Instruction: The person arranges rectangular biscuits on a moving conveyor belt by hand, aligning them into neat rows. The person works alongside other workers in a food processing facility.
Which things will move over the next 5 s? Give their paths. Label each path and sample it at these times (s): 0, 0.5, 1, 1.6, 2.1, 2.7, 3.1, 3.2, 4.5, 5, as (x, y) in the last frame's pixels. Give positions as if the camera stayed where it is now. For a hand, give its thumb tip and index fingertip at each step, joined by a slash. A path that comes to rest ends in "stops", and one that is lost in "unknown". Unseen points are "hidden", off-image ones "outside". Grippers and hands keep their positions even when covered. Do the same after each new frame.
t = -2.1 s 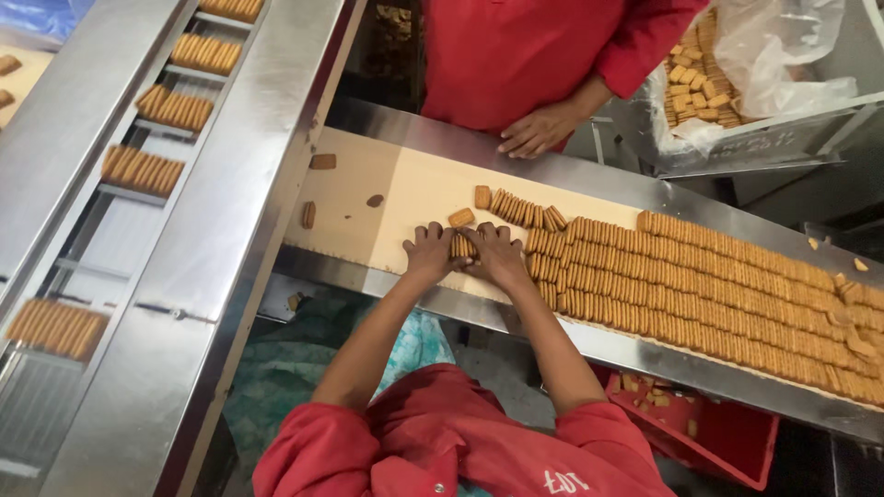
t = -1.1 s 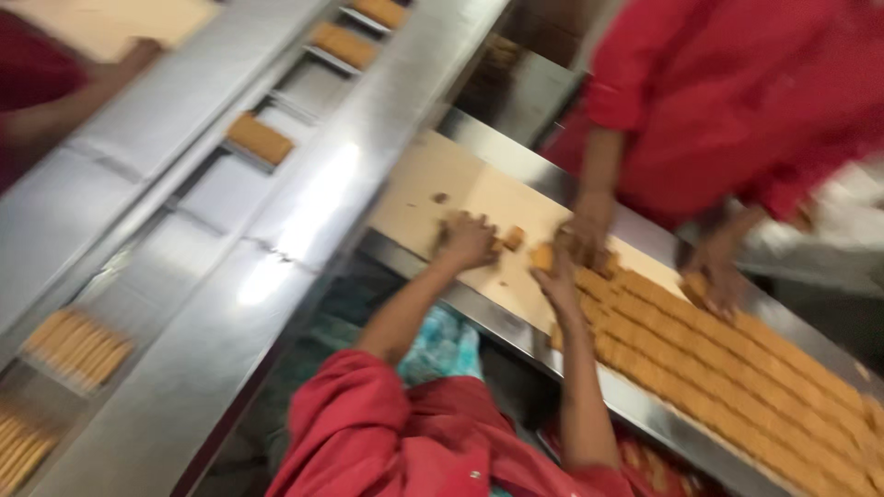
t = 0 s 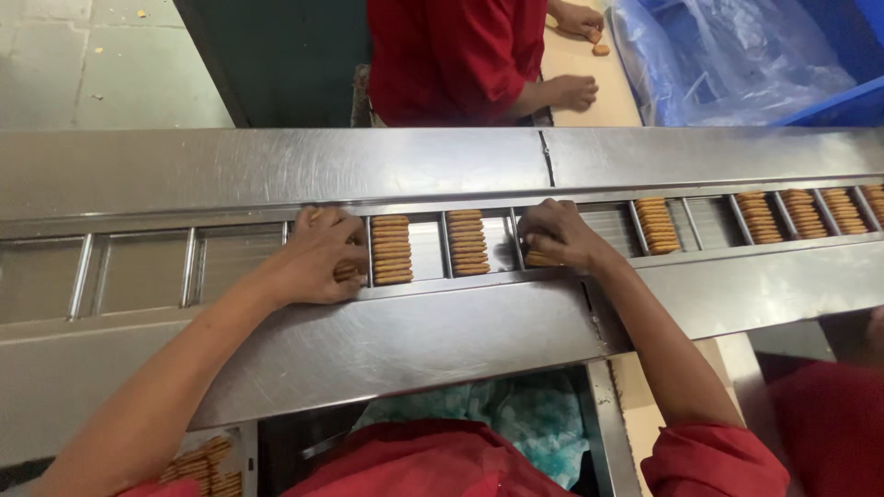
stack of golden biscuits: (336, 251) (343, 270) hidden hidden hidden hidden hidden hidden hidden hidden
stack of golden biscuits: hidden hidden hidden outside outside outside (698, 435) (667, 396) hidden hidden
left hand: (354, 289)/(363, 268) (370, 257)/(358, 242) outside/(702, 479) (650, 495)/(697, 486) (644, 487)/(685, 482) outside (681, 459)/(692, 406) (661, 427)/(668, 367) (448, 383)/(448, 356) (666, 422)/(693, 395)
right hand: (532, 246)/(528, 235) (581, 271)/(589, 258) outside outside outside outside (673, 452)/(711, 431) (657, 427)/(692, 398) (546, 320)/(561, 299) (663, 480)/outside

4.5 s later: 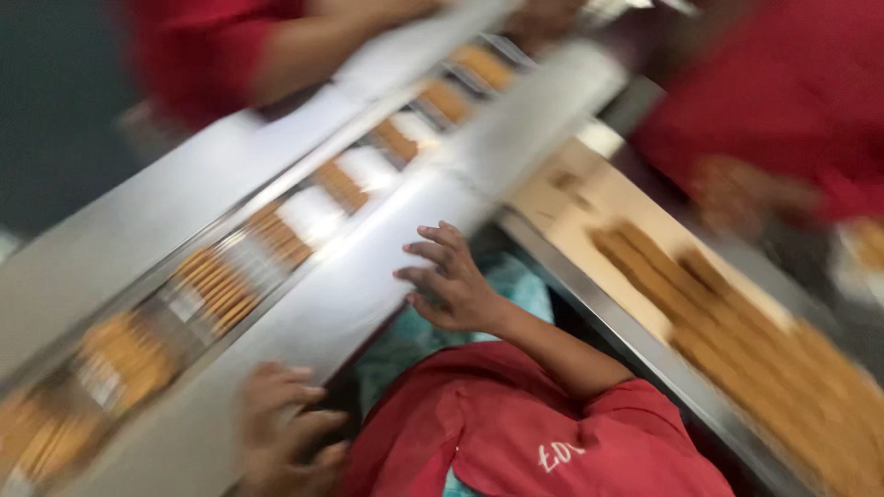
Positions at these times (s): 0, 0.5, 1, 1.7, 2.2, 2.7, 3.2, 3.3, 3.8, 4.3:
stack of golden biscuits: hidden (633, 274) (601, 290) (498, 274) outside (258, 369) hidden hidden hidden hidden
stack of golden biscuits: hidden hidden hidden hidden hidden hidden hidden (697, 345) (684, 346) (676, 347)
left hand: (349, 431)/(328, 414) (602, 266)/(604, 231) (587, 273)/(584, 251) (504, 294)/(481, 251) (177, 480)/(139, 459) (297, 328)/(280, 330) (650, 355)/(664, 330) (651, 360)/(678, 327) (649, 355)/(662, 325) (673, 367)/(668, 319)
right hand: (416, 296)/(407, 274) (632, 309)/(679, 294) (613, 312)/(634, 281) (508, 298)/(505, 259) (249, 410)/(212, 408) (397, 276)/(374, 273) (662, 386)/(703, 361) (666, 387)/(721, 367) (679, 373)/(711, 346) (661, 357)/(681, 324)

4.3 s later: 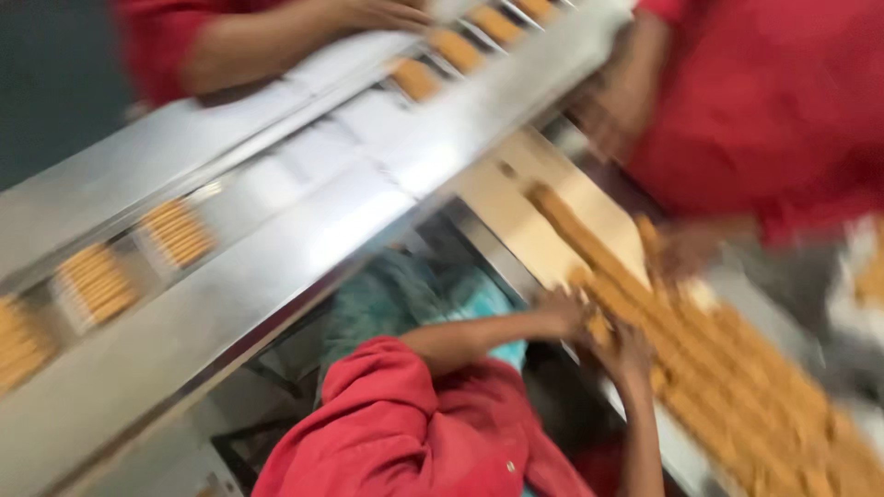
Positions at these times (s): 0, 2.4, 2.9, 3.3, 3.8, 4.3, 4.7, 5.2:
stack of golden biscuits: (597, 326) outside outside (39, 260) hidden hidden hidden hidden
stack of golden biscuits: hidden hidden hidden hidden (539, 279) (525, 286) (520, 290) (399, 295)
left hand: (593, 347)/(598, 301) outside (37, 338)/(14, 345) (142, 311)/(164, 269) (512, 290)/(515, 246) (493, 262)/(506, 251) (505, 302)/(522, 271) (403, 325)/(404, 285)
right hand: (582, 336)/(607, 307) (439, 159)/(447, 166) (386, 161)/(388, 146) (419, 200)/(436, 175) (520, 320)/(574, 308) (538, 328)/(570, 308) (514, 310)/(541, 287) (464, 217)/(477, 193)

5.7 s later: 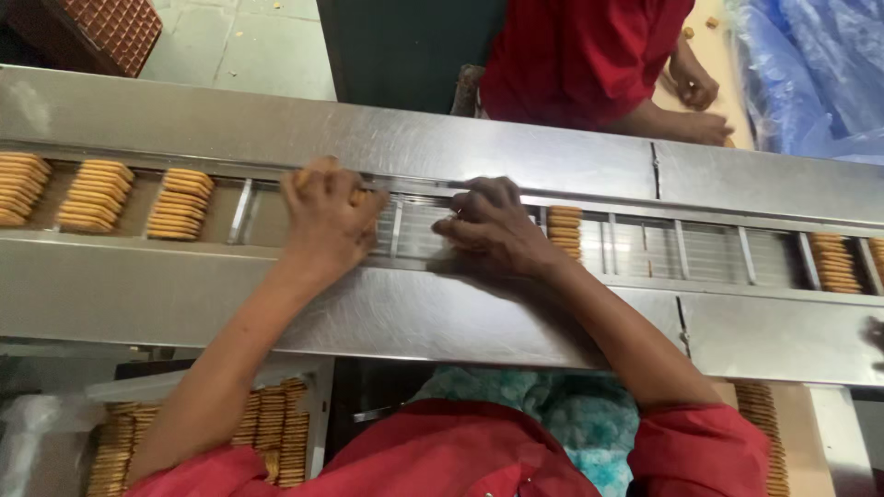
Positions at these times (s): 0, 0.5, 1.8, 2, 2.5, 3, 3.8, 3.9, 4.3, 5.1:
stack of golden biscuits: (336, 197) (448, 244) hidden hidden hidden hidden hidden hidden hidden hidden
stack of golden biscuits: (477, 229) (607, 255) hidden hidden hidden hidden hidden hidden hidden hidden
stack of golden biscuits: hidden hidden outside outside outside (359, 232) hidden hidden hidden hidden
stack of golden biscuits: hidden hidden hidden hidden hidden hidden hidden outside outside (737, 464)
left hand: (373, 233)/(387, 199) (487, 233)/(489, 224) outside outside outside/(763, 494) (389, 270)/(395, 228) (584, 441)/(609, 428) outside outside (717, 475)/(737, 432)
right hand: (455, 254)/(445, 236) (593, 258)/(594, 248) outside outside outside (448, 283)/(438, 256) (680, 458)/(739, 451) outside outside (720, 486)/(764, 467)

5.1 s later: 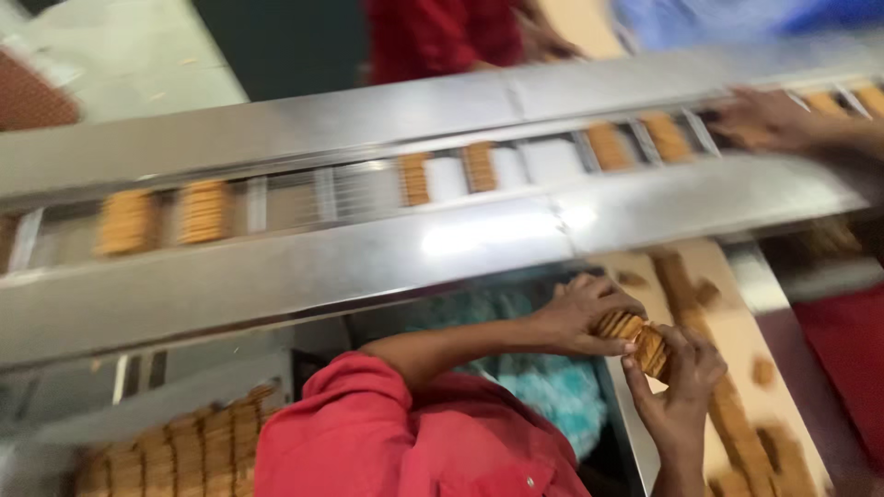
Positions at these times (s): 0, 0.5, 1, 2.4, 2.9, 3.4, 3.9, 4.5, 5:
stack of golden biscuits: (634, 340) (182, 204) (274, 237) hidden hidden hidden hidden hidden hidden
stack of golden biscuits: hidden hidden hidden (724, 473) outside (697, 469) (619, 335) (265, 218) (335, 211)
left hand: (621, 355)/(633, 314) (227, 214)/(217, 191) (295, 260)/(292, 248) (695, 467)/(732, 436) (686, 476)/(729, 469) (682, 480)/(703, 450) (610, 360)/(620, 308) (278, 241)/(280, 208) (360, 203)/(355, 193)
right hand: (624, 363)/(654, 333) (375, 227)/(384, 216) (481, 168)/(464, 153) outside outside (670, 491)/(724, 477) (610, 353)/(639, 319) (321, 245)/(319, 233) (473, 284)/(461, 275)

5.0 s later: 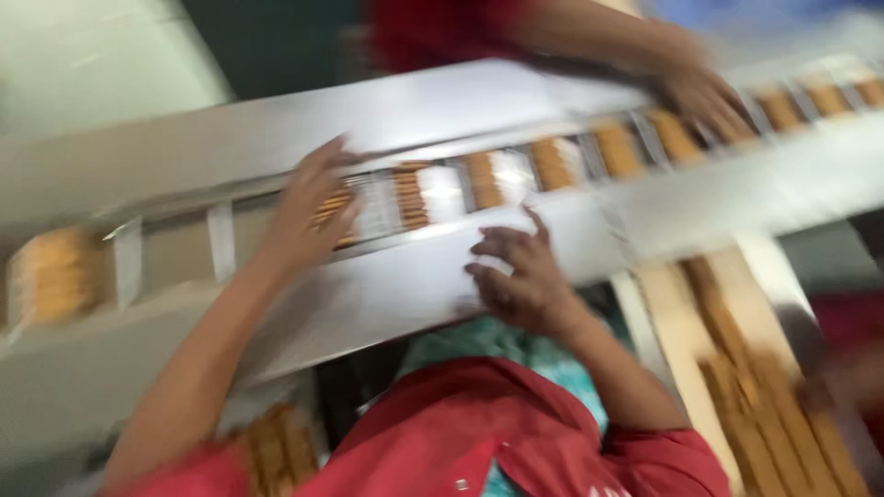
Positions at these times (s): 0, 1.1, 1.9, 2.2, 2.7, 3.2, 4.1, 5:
stack of golden biscuits: hidden (699, 372) (589, 299) (331, 227) (433, 203) hidden hidden hidden
stack of golden biscuits: hidden hidden hidden hidden hidden hidden (772, 484) (743, 467)
left hand: (358, 203)/(352, 192) (687, 373)/(702, 339) (571, 311)/(576, 274) (387, 259)/(388, 232) (462, 231)/(457, 214) (704, 421)/(742, 397) (754, 458)/(770, 434) (720, 476)/(725, 439)
right hand: (486, 278)/(475, 272) (682, 395)/(728, 385) (589, 315)/(599, 283) (437, 244)/(422, 227) (589, 264)/(581, 259) outside (751, 490)/outside (723, 474)/(766, 463)

